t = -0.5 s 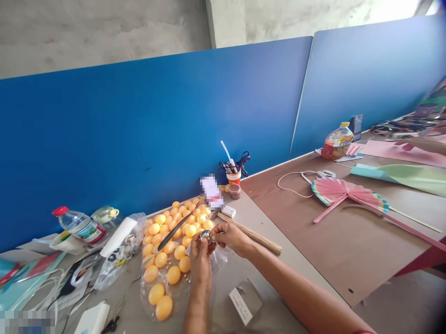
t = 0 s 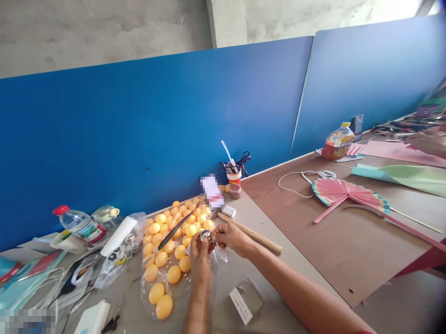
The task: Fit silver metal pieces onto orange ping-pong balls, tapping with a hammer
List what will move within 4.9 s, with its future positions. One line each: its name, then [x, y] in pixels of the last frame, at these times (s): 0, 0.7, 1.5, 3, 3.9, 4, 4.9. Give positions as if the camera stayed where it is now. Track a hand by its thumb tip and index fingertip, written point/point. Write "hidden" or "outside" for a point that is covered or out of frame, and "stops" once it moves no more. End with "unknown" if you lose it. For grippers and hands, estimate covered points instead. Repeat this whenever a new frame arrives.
silver-studded ping-pong ball: [206, 238] [204, 238] [205, 238] [195, 244] [194, 250] stops
left hand: [205, 235]/[203, 232] [204, 235]/[201, 232] [204, 237]/[201, 233] [191, 235]/[194, 238] [185, 236]/[191, 242] [188, 236]/[191, 243] [182, 238]/[189, 240]
right hand: [209, 239]/[214, 241] [208, 239]/[215, 238] [205, 239]/[214, 241] [216, 233]/[217, 234] [221, 227]/[220, 229] [224, 224]/[222, 225] [234, 223]/[234, 223]

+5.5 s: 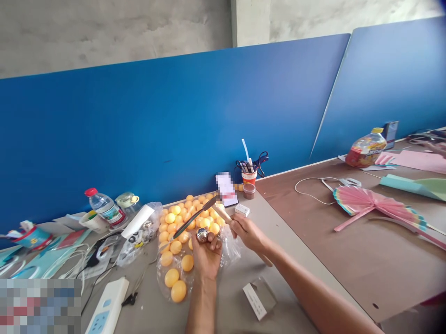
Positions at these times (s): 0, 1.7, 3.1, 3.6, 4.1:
wooden-handled hammer: [240, 231] [235, 238] [236, 231] [234, 236] [237, 232]
right hand: [230, 221]/[234, 231] [227, 233]/[236, 243] [228, 229]/[236, 240] stops

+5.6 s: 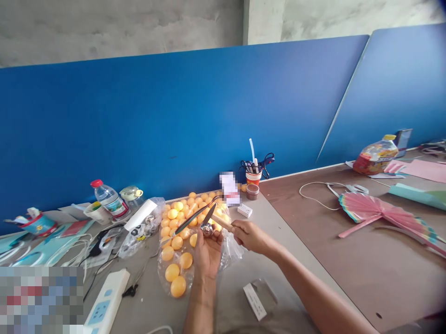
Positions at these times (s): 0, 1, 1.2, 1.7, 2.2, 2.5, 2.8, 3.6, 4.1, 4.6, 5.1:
wooden-handled hammer: [239, 234] [240, 235] [242, 232] [240, 235] [239, 236] [242, 227] [245, 226] [258, 233] stops
left hand: [202, 224]/[207, 228] [195, 225]/[206, 236] [196, 225]/[207, 236] [195, 226]/[205, 236] [195, 226]/[205, 235] [194, 226]/[204, 237] [193, 227]/[201, 234] [194, 229]/[204, 224] [197, 228]/[216, 222] [203, 227]/[213, 217] [202, 226]/[209, 226]
right hand: [232, 228]/[240, 239] [231, 230]/[238, 239] [232, 228]/[237, 237] [232, 230]/[238, 239] [231, 233]/[239, 242] [233, 223]/[237, 233] [236, 220]/[241, 229] [244, 222]/[240, 220] [217, 246]/[217, 252] [223, 242]/[218, 243] [224, 233]/[225, 234]

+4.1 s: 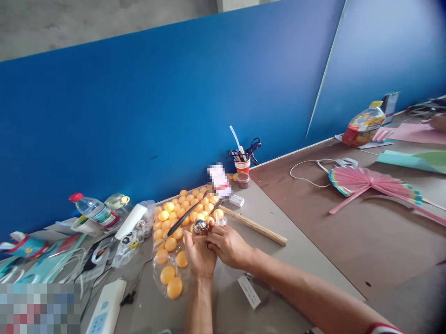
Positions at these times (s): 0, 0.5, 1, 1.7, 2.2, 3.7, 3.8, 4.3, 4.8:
silver-studded ping-pong ball: [201, 227] [200, 227] [198, 225] [199, 224] [199, 223] [208, 223] stops
left hand: [188, 228]/[206, 219] [194, 226]/[203, 214] [193, 225]/[199, 224] [194, 226]/[199, 219] [195, 226]/[198, 222] [205, 224]/[207, 221] [205, 224]/[207, 222] [207, 224]/[208, 220] [210, 224]/[208, 220]
right hand: [209, 243]/[210, 249] [215, 238]/[209, 240] [213, 230]/[215, 230] [214, 229]/[217, 229] stops

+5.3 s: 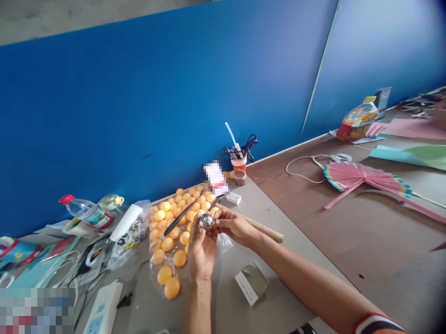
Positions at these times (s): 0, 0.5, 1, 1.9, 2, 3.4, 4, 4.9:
silver-studded ping-pong ball: [206, 222] [209, 222] [206, 224] [208, 221] [208, 221] [213, 222] [214, 225] [215, 221]
left hand: [204, 227]/[199, 215] [207, 228]/[202, 219] [203, 222]/[205, 219] [204, 223]/[207, 226] [205, 223]/[206, 224] [219, 227]/[210, 216] [220, 228]/[214, 216] [221, 227]/[210, 216]
right hand: [214, 222]/[217, 219] [214, 222]/[215, 219] [209, 228]/[210, 223] [212, 219]/[215, 228] [212, 219]/[214, 226] [214, 222]/[211, 224] [216, 216]/[215, 222] [217, 219]/[213, 220]

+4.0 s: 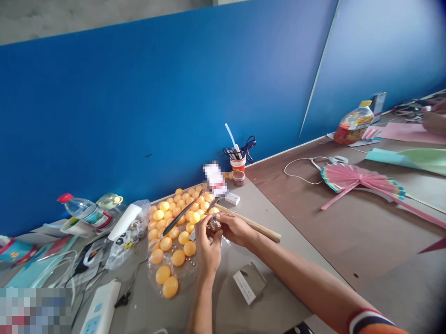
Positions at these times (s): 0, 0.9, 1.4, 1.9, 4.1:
silver-studded ping-pong ball: [213, 225] [214, 221] [212, 228] [192, 233] [189, 230]
left hand: [219, 228]/[213, 216] [220, 227]/[209, 216] [219, 230]/[212, 218] [197, 226]/[193, 225] [181, 225]/[186, 223]
right hand: [215, 216]/[214, 222] [216, 219]/[212, 220] [211, 227]/[209, 229] [212, 222]/[206, 230] [211, 223]/[208, 229]

